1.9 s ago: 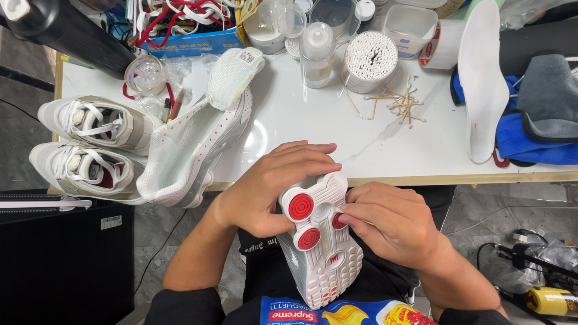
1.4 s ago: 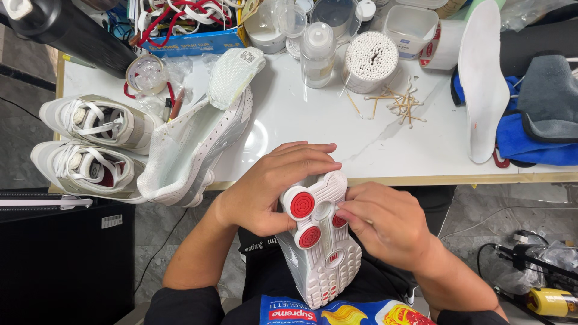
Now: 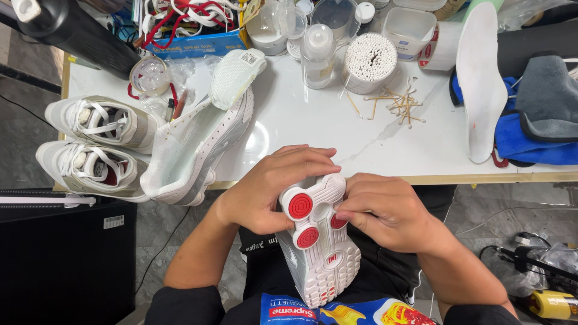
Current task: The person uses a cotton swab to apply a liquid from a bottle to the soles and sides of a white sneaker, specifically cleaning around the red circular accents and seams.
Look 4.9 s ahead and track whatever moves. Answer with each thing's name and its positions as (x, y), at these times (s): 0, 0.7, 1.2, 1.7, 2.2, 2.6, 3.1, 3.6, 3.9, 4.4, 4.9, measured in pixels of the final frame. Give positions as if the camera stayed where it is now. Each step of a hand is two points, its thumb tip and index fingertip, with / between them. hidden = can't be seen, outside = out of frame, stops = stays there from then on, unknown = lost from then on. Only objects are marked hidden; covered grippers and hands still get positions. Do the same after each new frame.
white and silver sneaker with red sole circles: (319, 240) (321, 240) (320, 241) (320, 238) (324, 235) (325, 236) (328, 231) (329, 238) (327, 238) stops
wooden cotton swab: (352, 211) hidden hidden (375, 218) (371, 224) (369, 228) (373, 213) (372, 207) (370, 208) (371, 210) (362, 207)
left hand: (297, 226)/(335, 170) (299, 226)/(338, 168) (295, 230)/(336, 172) (297, 239)/(338, 190) (309, 237)/(340, 185) (312, 240)/(342, 191) (313, 233)/(344, 182) (308, 228)/(344, 174) (308, 229)/(343, 174) (306, 232)/(342, 176) (303, 229)/(334, 174)
right hand: (344, 217)/(342, 211) (344, 211)/(346, 204) (340, 223)/(343, 215) (361, 224)/(360, 216) (340, 234)/(350, 222) (348, 238)/(347, 227) (355, 217)/(359, 209) (355, 202)/(359, 199) (353, 202)/(356, 199) (353, 203)/(357, 199) (345, 198)/(349, 197)

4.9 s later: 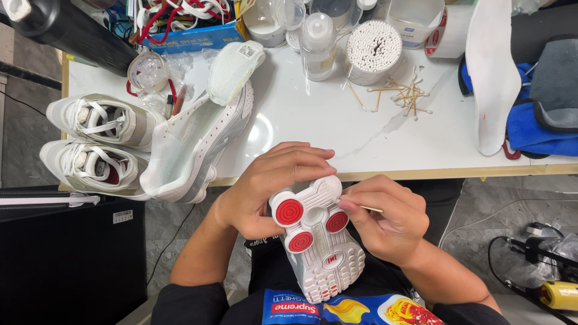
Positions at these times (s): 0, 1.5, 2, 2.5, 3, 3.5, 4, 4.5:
wooden cotton swab: (360, 206) (354, 213) (354, 216) (349, 221) (348, 219) (358, 219) (367, 220) hidden
left hand: (298, 229)/(329, 173) (303, 230)/(334, 173) (300, 228)/(333, 170) (297, 232)/(334, 175) (297, 231)/(333, 173) (302, 230)/(334, 178) (305, 238)/(334, 184) (309, 231)/(337, 180)
right hand: (343, 197)/(347, 196) (344, 203)/(350, 200) (337, 212)/(344, 204) (336, 224)/(342, 214) (337, 215)/(344, 210) (344, 221)/(344, 216) (349, 224)/(353, 216) (336, 231)/(343, 219)

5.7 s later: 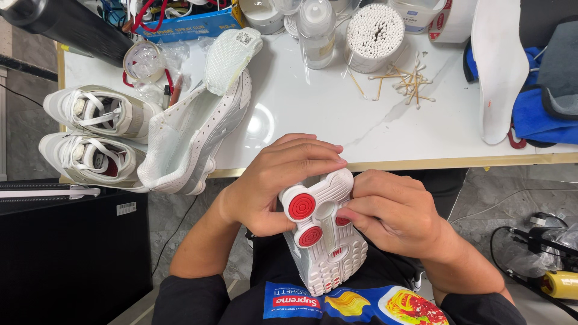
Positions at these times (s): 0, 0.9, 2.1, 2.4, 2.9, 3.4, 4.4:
white and silver sneaker with red sole circles: (323, 232) (322, 227) (321, 224) (321, 223) (321, 191) (326, 214) (318, 177)
wooden cotton swab: hidden hidden (352, 193) (350, 195) (383, 152) (371, 160) (419, 76)
left hand: (304, 224)/(340, 166) (308, 219)/(337, 164) (296, 216)/(330, 162) (300, 212)/(328, 160) (285, 162)/(319, 107) (305, 188)/(334, 136) (263, 149)/(292, 83)
right hand: (338, 213)/(347, 206) (341, 204)/(351, 202) (349, 180)/(357, 180) (347, 187)/(352, 185) (382, 147)/(374, 151) (364, 153)/(365, 158) (418, 88)/(418, 81)

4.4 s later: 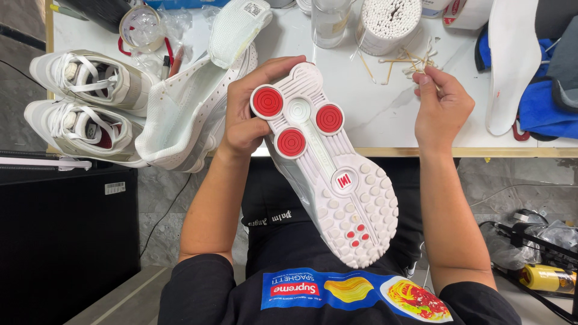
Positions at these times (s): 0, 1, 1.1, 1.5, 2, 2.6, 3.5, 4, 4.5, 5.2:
white and silver sneaker with red sole circles: (323, 162) (319, 131) (320, 128) (330, 110) (352, 127) (343, 139) (353, 137) (354, 137) (359, 145) (407, 178)
wooden cotton swab: (426, 61) (420, 75) hidden hidden hidden hidden hidden hidden hidden hidden
left hand: (267, 131)/(299, 60) (260, 120)/(244, 60) (261, 131)/(238, 62) (253, 104)/(229, 53) (260, 119)/(254, 81) (253, 128)/(252, 82) (246, 108)/(265, 78) (247, 107)/(279, 82) (258, 119)/(282, 92) (313, 240)/(340, 157)
right hand: (425, 74)/(425, 66) (427, 78)/(425, 69) (425, 81)/(428, 66) (452, 165)/(440, 95) (460, 134)/(450, 82) (465, 118)/(435, 82) (525, 121)/(479, 95) (502, 116)/(491, 81) (506, 119)/(481, 90) (557, 75)/(474, 107)

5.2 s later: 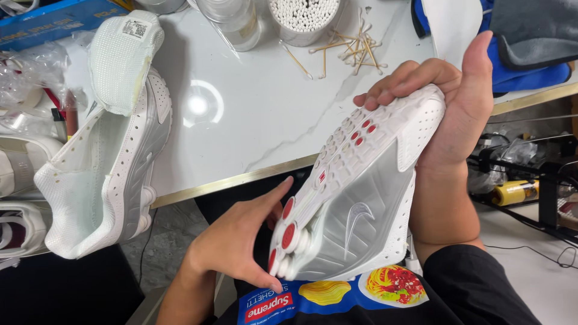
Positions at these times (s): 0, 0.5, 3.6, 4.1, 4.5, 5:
white and silver sneaker with red sole circles: (359, 194) (336, 206) (299, 185) stops
left hand: (277, 291)/(286, 178) (284, 265)/(286, 157) (214, 72)/(178, 35) outside outside (204, 38)/(179, 15)
right hand: (495, 55)/(412, 109) (376, 54)/(331, 121) outside outside unknown

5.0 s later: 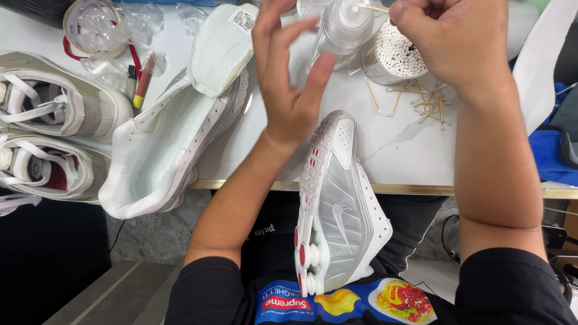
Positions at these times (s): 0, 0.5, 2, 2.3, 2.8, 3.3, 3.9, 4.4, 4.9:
white and silver sneaker with red sole circles: (338, 208) (338, 208) (333, 207) (336, 224) (340, 230) (348, 233) (345, 255) stops
wooden cotton swab: (377, 8) (384, 16) (409, 27) (406, 111) (390, 220) (395, 233) (375, 268) (371, 269) (369, 271)
left hand: (332, 59)/(314, 30) (343, 48)/(331, 17) (330, 94)/(335, 84) (336, 137)/(360, 133) (343, 179)/(359, 141) (363, 183)/(365, 137) (358, 212)/(367, 165) (357, 215)/(362, 169) (355, 212)/(361, 168)
right hand: (394, 6)/(401, 15) (391, 24)/(397, 12) (406, 37)/(405, 32) (418, 115)/(422, 115) (391, 223)/(390, 209) (381, 226)/(388, 226) (360, 244)/(368, 245) (358, 243)/(368, 249) (356, 247)/(366, 252)

